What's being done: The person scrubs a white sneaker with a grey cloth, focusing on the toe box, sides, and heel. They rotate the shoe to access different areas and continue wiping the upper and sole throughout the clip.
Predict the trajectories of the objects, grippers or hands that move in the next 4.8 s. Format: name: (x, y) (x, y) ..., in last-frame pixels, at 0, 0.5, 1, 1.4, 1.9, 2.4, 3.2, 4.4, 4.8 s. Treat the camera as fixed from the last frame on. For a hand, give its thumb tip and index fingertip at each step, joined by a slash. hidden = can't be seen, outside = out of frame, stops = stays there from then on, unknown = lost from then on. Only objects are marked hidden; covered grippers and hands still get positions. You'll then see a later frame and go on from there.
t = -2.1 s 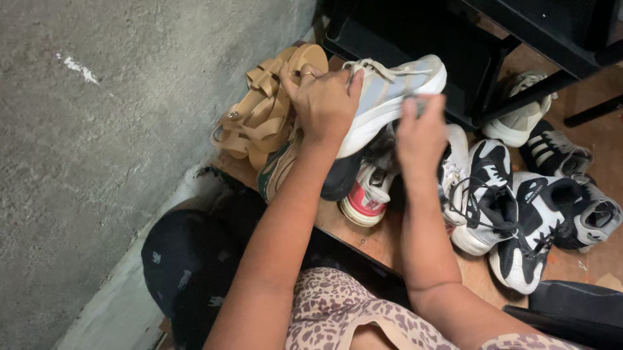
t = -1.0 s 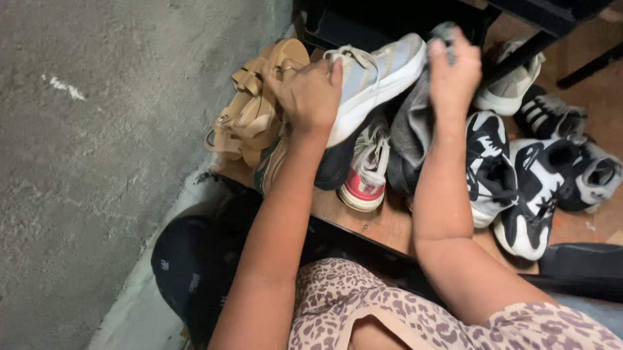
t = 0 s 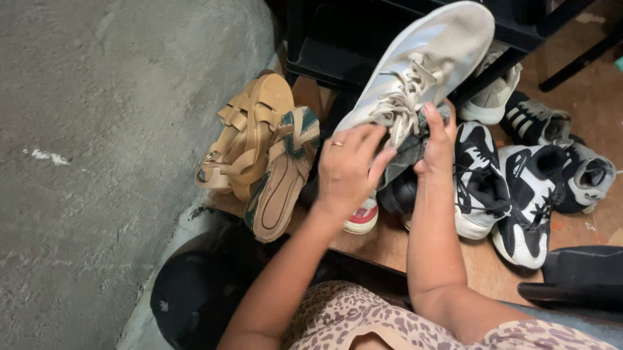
white sneaker with pale blue stripes: (411, 83) (411, 81) (399, 75) (433, 68) (331, 99) (299, 91) (304, 102) (302, 105) (304, 118)
grey cloth: (414, 146) (413, 147) (419, 129) (406, 113) (383, 84) (363, 86) (313, 118) (311, 113) (292, 93)
left hand: (391, 154)/(378, 129) (365, 114)/(385, 115) (393, 124)/(385, 119) (368, 127)/(390, 112) (344, 125)/(359, 110) (290, 115)/(308, 93) (281, 121)/(316, 106) (261, 96)/(289, 91) (266, 96)/(285, 90)
right hand: (428, 107)/(431, 91) (432, 110)/(430, 90) (443, 95)/(451, 71) (451, 76)/(442, 63) (386, 85)/(388, 60) (373, 73)/(364, 61) (327, 130)/(316, 119) (333, 132)/(314, 121) (316, 117)/(300, 108)

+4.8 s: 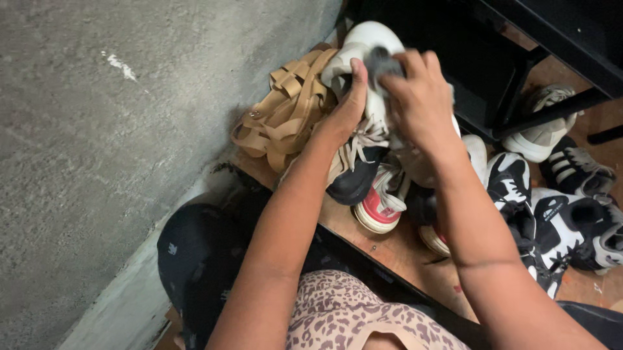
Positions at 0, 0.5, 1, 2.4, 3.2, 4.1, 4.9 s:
white sneaker with pale blue stripes: (378, 97) (385, 103) (392, 99) (399, 102) (429, 89) (373, 81) (393, 68)
grey cloth: (385, 66) (390, 65) (408, 70) (452, 130) (520, 79) (427, 68) (515, 48)
left hand: (356, 60)/(364, 64) (360, 59)/(364, 59) (361, 54)/(364, 58) (391, 67)/(376, 58) (421, 91)/(440, 93) (380, 84)/(393, 73) (345, 54)/(382, 46)
right hand: (397, 99)/(387, 84) (406, 91)/(395, 82) (421, 97)/(412, 80) (474, 139)/(456, 132) (556, 39)/(567, 34) (437, 90)/(430, 83) (505, 79)/(500, 56)

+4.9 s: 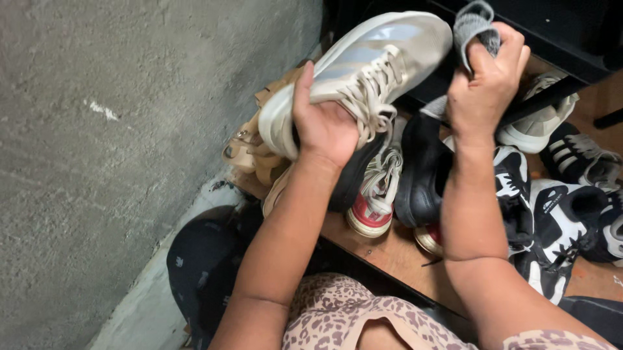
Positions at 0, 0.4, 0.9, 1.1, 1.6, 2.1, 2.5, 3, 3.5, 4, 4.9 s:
white sneaker with pale blue stripes: (355, 76) (341, 90) (341, 92) (339, 89) (329, 99) (316, 88) (306, 92) (304, 94) (311, 90) (318, 89) (326, 82)
grey cloth: (472, 41) (384, 85) (385, 99) (399, 61) (397, 60) (346, 56) (320, 66) (319, 73) (322, 70) (333, 66) (334, 81)
left hand: (306, 69)/(344, 56) (283, 80)/(324, 65) (289, 69)/(325, 66) (305, 46)/(333, 50) (348, 83)/(338, 75) (324, 32)/(310, 40) (317, 27)/(295, 36) (308, 27)/(299, 43) (314, 23)/(309, 33) (319, 23)/(322, 41) (324, 32)/(329, 54)
right hand: (469, 71)/(459, 50) (401, 94)/(390, 85) (391, 108)/(380, 94) (401, 85)/(392, 63) (393, 80)/(391, 57) (343, 88)/(333, 70) (320, 96)/(310, 80) (316, 106)/(301, 90) (317, 95)/(323, 77) (330, 83)/(332, 79) (326, 90)/(334, 86)

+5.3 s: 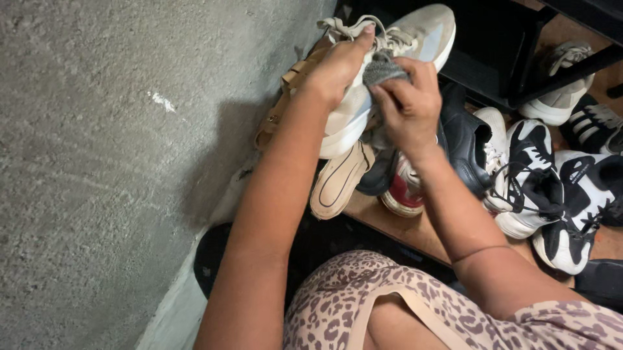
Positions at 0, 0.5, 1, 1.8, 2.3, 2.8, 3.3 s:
white sneaker with pale blue stripes: (370, 73) (374, 78) (365, 80) (372, 81) (371, 79) (407, 76) (409, 76)
grey cloth: (385, 73) (407, 54) (385, 72) (421, 78) (429, 52) (492, 113) (452, 149)
left hand: (371, 27)/(376, 47) (373, 33)/(382, 56) (366, 26)/(375, 47) (364, 30)/(382, 51) (366, 36)/(362, 55) (408, 82)/(389, 87) (444, 163)/(435, 115)
right hand: (383, 82)/(390, 77) (394, 73)/(397, 64) (379, 88)/(387, 83) (420, 68)/(427, 62) (432, 48)/(438, 47) (501, 87)/(505, 86) (449, 131)/(452, 124)

